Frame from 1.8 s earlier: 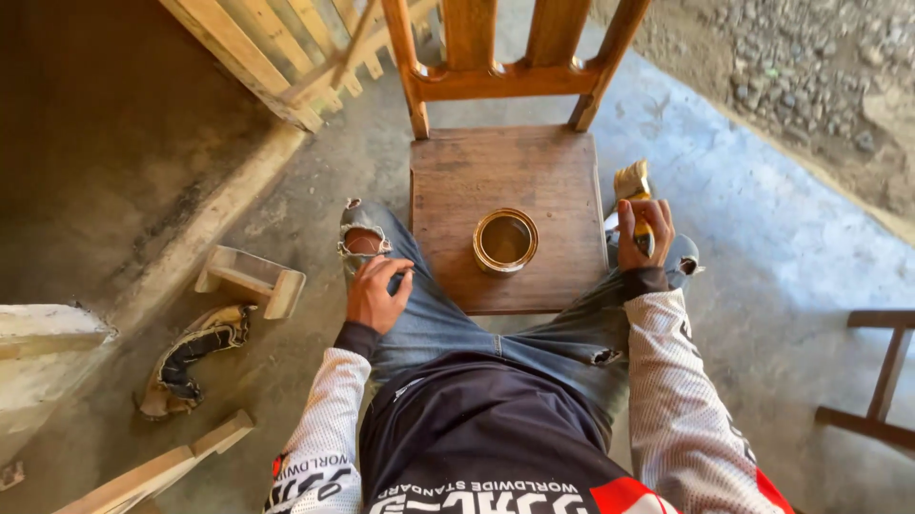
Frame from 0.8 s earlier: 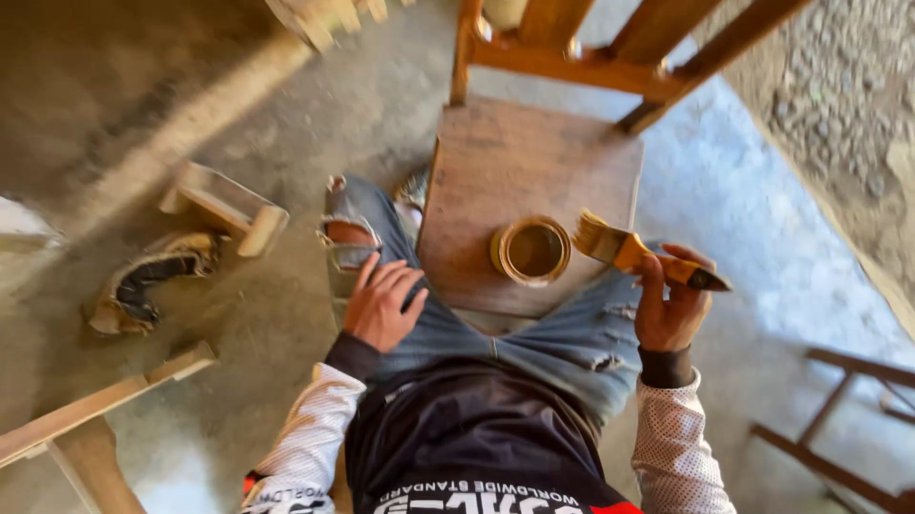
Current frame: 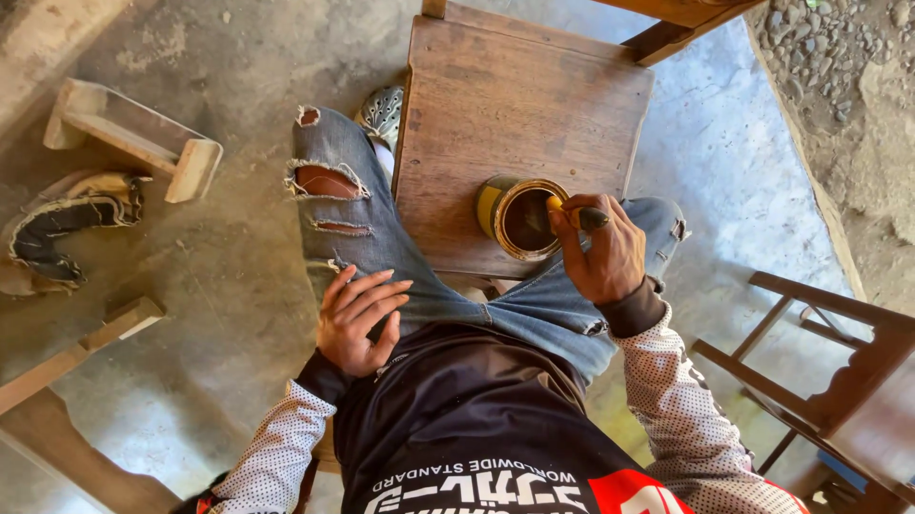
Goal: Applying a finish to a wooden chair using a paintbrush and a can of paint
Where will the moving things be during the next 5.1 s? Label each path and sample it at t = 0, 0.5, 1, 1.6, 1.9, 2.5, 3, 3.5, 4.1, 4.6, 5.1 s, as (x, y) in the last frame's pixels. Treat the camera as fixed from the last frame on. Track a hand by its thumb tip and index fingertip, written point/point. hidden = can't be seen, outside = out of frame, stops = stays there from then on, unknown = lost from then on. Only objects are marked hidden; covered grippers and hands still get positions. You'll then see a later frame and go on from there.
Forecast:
paintbrush with yellow and black handle: (569, 213) (563, 209) (580, 221) (631, 227) (652, 183) outside outside outside outside hidden outside
left hand: (401, 315)/(411, 298) (401, 312)/(411, 296) (409, 312)/(416, 294) (516, 265)/(509, 170) (509, 263)/(506, 180) (390, 285)/(386, 255) (380, 279)/(385, 266) stops
right hand: (550, 212)/(574, 231) (546, 206)/(568, 226) (574, 217)/(587, 236) (664, 228)/(646, 221) (662, 193)/(676, 175) outside outside outside outside unknown

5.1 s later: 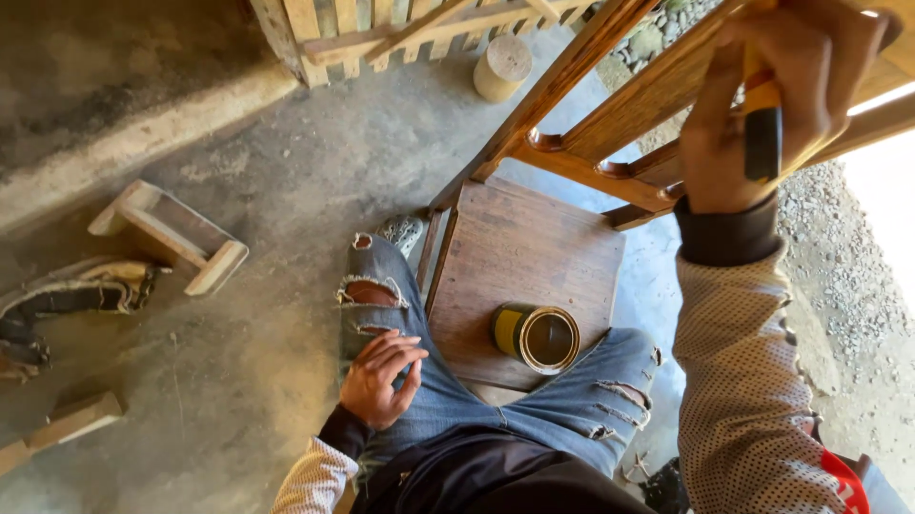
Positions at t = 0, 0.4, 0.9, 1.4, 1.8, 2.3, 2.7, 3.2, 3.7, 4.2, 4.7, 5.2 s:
paintbrush with yellow and black handle: (761, 79) (554, 146) (505, 203) (532, 185) (508, 204) (528, 181) (483, 199) (509, 192) (589, 132) (689, 128) (520, 220) (510, 223)
right hand: (719, 46)/(714, 50) (535, 154)/(539, 164) (492, 206)/(493, 204) (517, 189)/(521, 190) (493, 209)/(498, 209) (518, 188)/(517, 186) (476, 210)/(480, 208) (502, 203)/(497, 202) (587, 140)/(578, 149) (712, 99)/(712, 81) (514, 232)/(508, 227) (505, 232)/(501, 231)

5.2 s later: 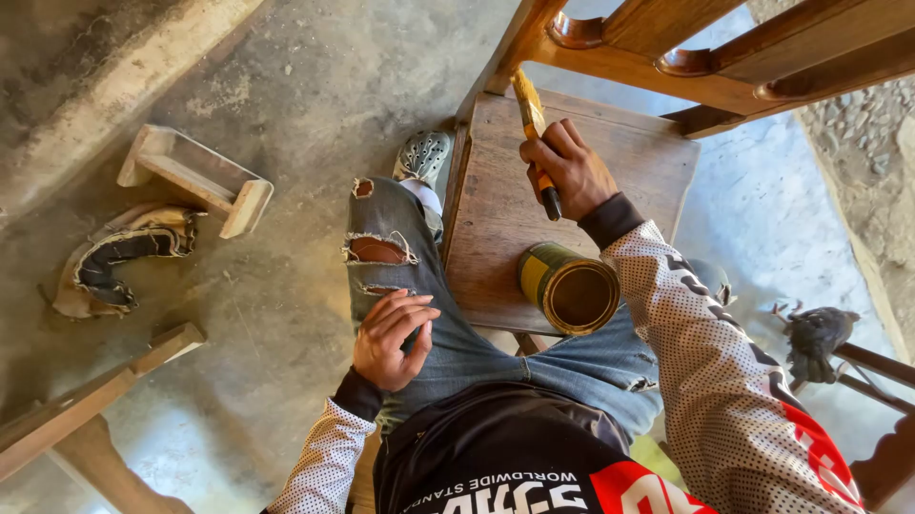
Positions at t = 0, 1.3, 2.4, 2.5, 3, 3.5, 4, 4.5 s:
paintbrush with yellow and black handle: (536, 143) (529, 154) (516, 143) (509, 136) (538, 126) (545, 121) (529, 124) (752, 290)
right hand: (531, 155)/(524, 155) (527, 160)/(524, 162) (504, 149)/(508, 155) (494, 145)/(505, 147) (528, 132)/(529, 138) (538, 126)/(538, 134) (517, 122)/(522, 132) (737, 284)/(744, 275)

